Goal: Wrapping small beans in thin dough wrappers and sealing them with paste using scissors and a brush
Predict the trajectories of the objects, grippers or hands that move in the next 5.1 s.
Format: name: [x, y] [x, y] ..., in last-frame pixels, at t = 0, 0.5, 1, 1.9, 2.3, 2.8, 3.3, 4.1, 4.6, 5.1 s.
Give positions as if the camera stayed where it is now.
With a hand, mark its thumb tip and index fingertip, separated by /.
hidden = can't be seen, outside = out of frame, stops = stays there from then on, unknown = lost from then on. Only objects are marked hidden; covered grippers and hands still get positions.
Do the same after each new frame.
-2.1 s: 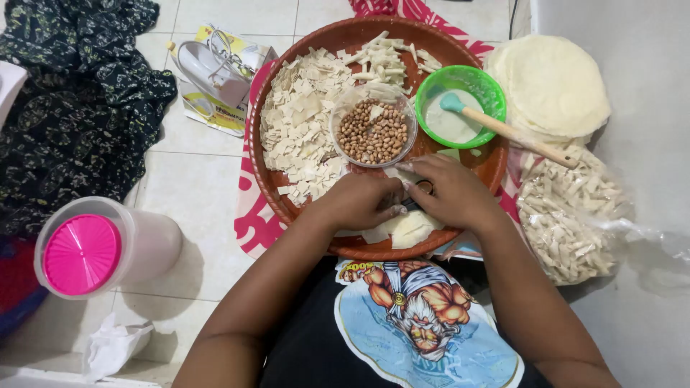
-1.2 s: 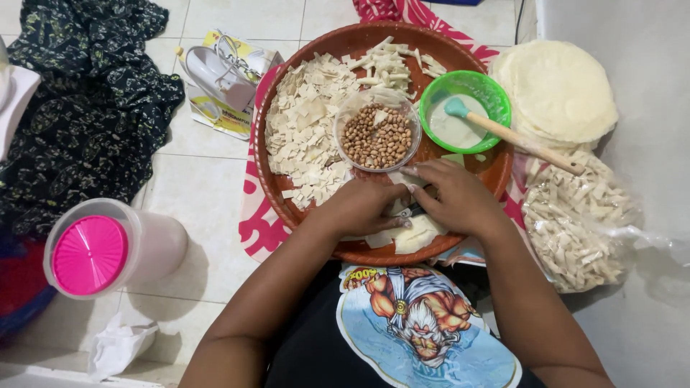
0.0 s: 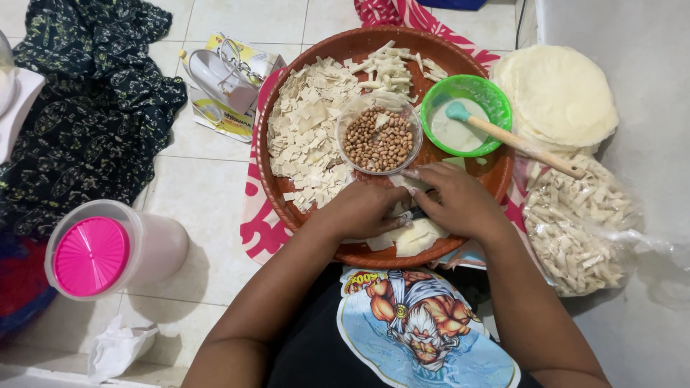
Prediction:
black-handled scissors: [415, 213] [415, 213] [415, 213] [415, 213] [415, 213] [415, 213] [413, 215] [412, 211] [408, 208] [409, 198]
folded dough wrapper piece: [313, 113] [313, 113] [313, 113] [313, 113] [313, 113] [308, 124] [310, 121] [281, 97] [307, 125] [371, 162]
left hand: [399, 223]/[399, 207] [399, 224]/[399, 208] [397, 222]/[400, 205] [396, 224]/[401, 206] [395, 212]/[399, 206] [311, 137]/[311, 118] [310, 135]/[308, 113] [266, 98]/[277, 95] [301, 125]/[302, 117] [367, 167]/[366, 150]
right hand: [416, 194]/[411, 181] [416, 194]/[411, 181] [415, 193]/[411, 182] [418, 191]/[414, 181] [418, 187]/[415, 177] [419, 196]/[422, 189] [439, 209]/[437, 198] [442, 219]/[444, 202] [429, 221]/[434, 208] [422, 233]/[427, 215]

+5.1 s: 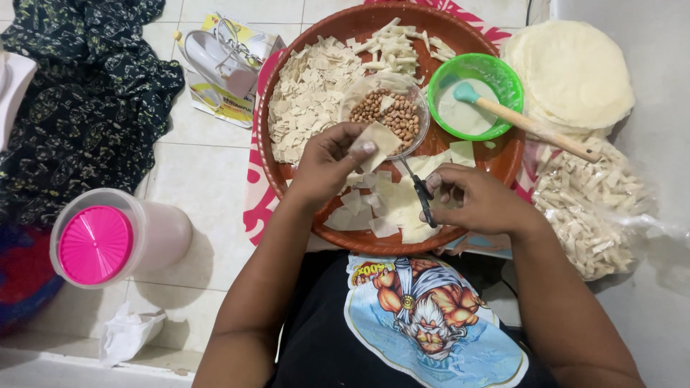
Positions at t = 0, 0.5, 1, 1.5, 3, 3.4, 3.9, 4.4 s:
black-handled scissors: [416, 183] [415, 187] [416, 187] [416, 188] [416, 179] [450, 136] [429, 136] [414, 130]
folded dough wrapper piece: [376, 145] [390, 159] [392, 158] [393, 169] [375, 150] [396, 153] stops
left hand: [372, 151]/[371, 133] [378, 151]/[385, 138] [381, 157]/[387, 139] [391, 168]/[393, 128] [377, 150]/[372, 142] [382, 158]/[386, 153] [387, 165]/[391, 143] [384, 162]/[381, 130]
right hand: [430, 219]/[435, 200] [428, 218]/[437, 204] [431, 221]/[440, 210] [431, 216]/[437, 212] [424, 209]/[432, 194] [439, 169]/[441, 147] [412, 155]/[441, 128] [414, 156]/[439, 133]

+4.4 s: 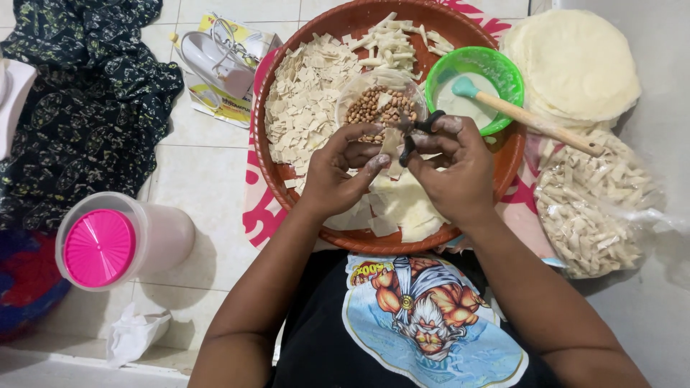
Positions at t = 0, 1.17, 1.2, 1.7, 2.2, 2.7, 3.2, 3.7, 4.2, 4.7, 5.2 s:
black-handled scissors: [411, 127] [304, 104] [305, 104] [302, 117] [294, 73] [355, 89] [420, 115] [437, 132] [428, 136] stops
folded dough wrapper piece: [391, 149] [315, 138] [316, 138] [316, 142] [305, 129] [348, 125] hidden hidden hidden hidden hidden
left hand: [381, 160]/[377, 128] [311, 147]/[279, 113] [311, 148]/[279, 112] [304, 145]/[274, 112] [297, 142]/[270, 112] [335, 135]/[330, 118] [379, 173]/[389, 158] [383, 182]/[394, 183] [382, 178]/[396, 170] stops
right hand: [411, 153]/[435, 130] [326, 133]/[333, 98] [328, 132]/[334, 99] [325, 139]/[330, 102] [323, 99]/[322, 68] [374, 130]/[372, 93] [415, 143]/[426, 110] [429, 153]/[443, 134] [425, 154]/[440, 138] stops

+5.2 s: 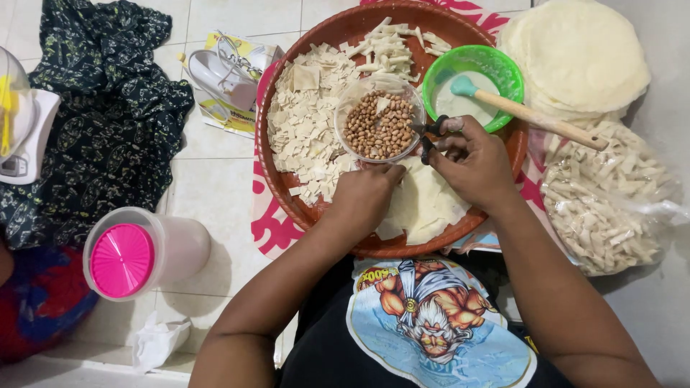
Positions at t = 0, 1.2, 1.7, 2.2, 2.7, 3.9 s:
black-handled scissors: [426, 131] [424, 135] [432, 145] [435, 142] [422, 154] [442, 158]
small dough wrapper strip: hidden [363, 172] [392, 146] [392, 144] [381, 146] [392, 150]
left hand: [387, 180]/[400, 172] [346, 187]/[356, 165] [386, 153]/[387, 147] [384, 147]/[387, 142] [363, 150]/[372, 132] [405, 147]/[398, 143]
right hand: [426, 153]/[438, 135] [424, 152]/[437, 136] [413, 170]/[426, 130] [418, 159]/[428, 137] [419, 169]/[427, 149] [424, 160]/[443, 139]

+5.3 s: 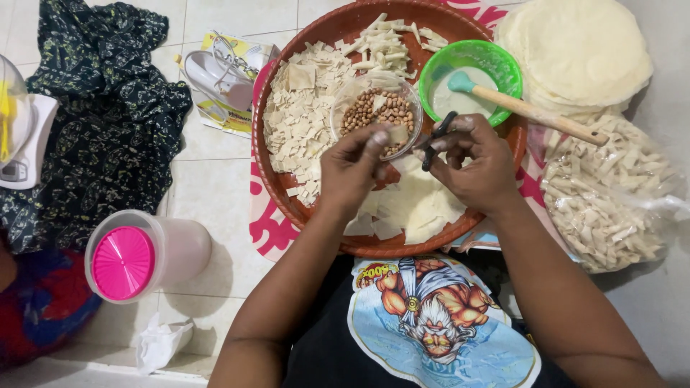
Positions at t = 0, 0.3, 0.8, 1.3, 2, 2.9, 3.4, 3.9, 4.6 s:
black-handled scissors: [431, 140] [419, 155] [407, 161] [405, 165] [403, 167] [402, 168] [402, 170] [404, 167] [399, 176]
small dough wrapper strip: [395, 135] [378, 121] [384, 125] [380, 128] [391, 129] [386, 132] [388, 135] [386, 134] [359, 129]
left hand: [382, 137]/[385, 129] [366, 124]/[369, 108] [371, 128]/[369, 120] [365, 127]/[363, 120] [369, 133]/[371, 125] [361, 130]/[381, 111] [369, 133]/[385, 117] [366, 129]/[384, 110] [348, 126]/[342, 104]
right hand: [428, 150]/[446, 132] [412, 171]/[428, 152] [408, 188]/[423, 169] [408, 196]/[420, 179] [413, 200]/[422, 183] [414, 200]/[423, 182] [408, 204]/[418, 187] [409, 198]/[421, 191] [408, 206]/[418, 190]

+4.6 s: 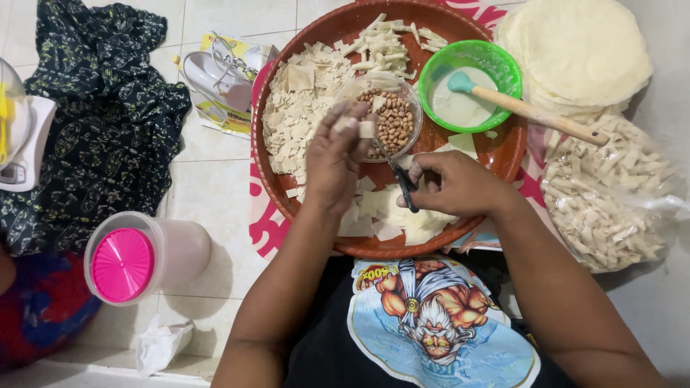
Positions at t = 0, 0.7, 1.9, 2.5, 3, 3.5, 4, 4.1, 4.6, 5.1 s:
black-handled scissors: [400, 176] [399, 170] [404, 165] [408, 165] [409, 162] stops
square dough wrapper piece: [300, 78] [306, 86] [375, 103] [388, 107] [390, 113] [391, 116] [398, 123] [397, 123] [400, 126] [405, 129]
left hand: [349, 125]/[343, 104] [308, 91]/[305, 76] [350, 99]/[357, 91] [370, 115]/[374, 101] [376, 121]/[377, 102] [367, 105]/[387, 89] [374, 114]/[387, 100] [375, 113]/[389, 99] [380, 118]/[394, 102] [377, 128]/[388, 115]

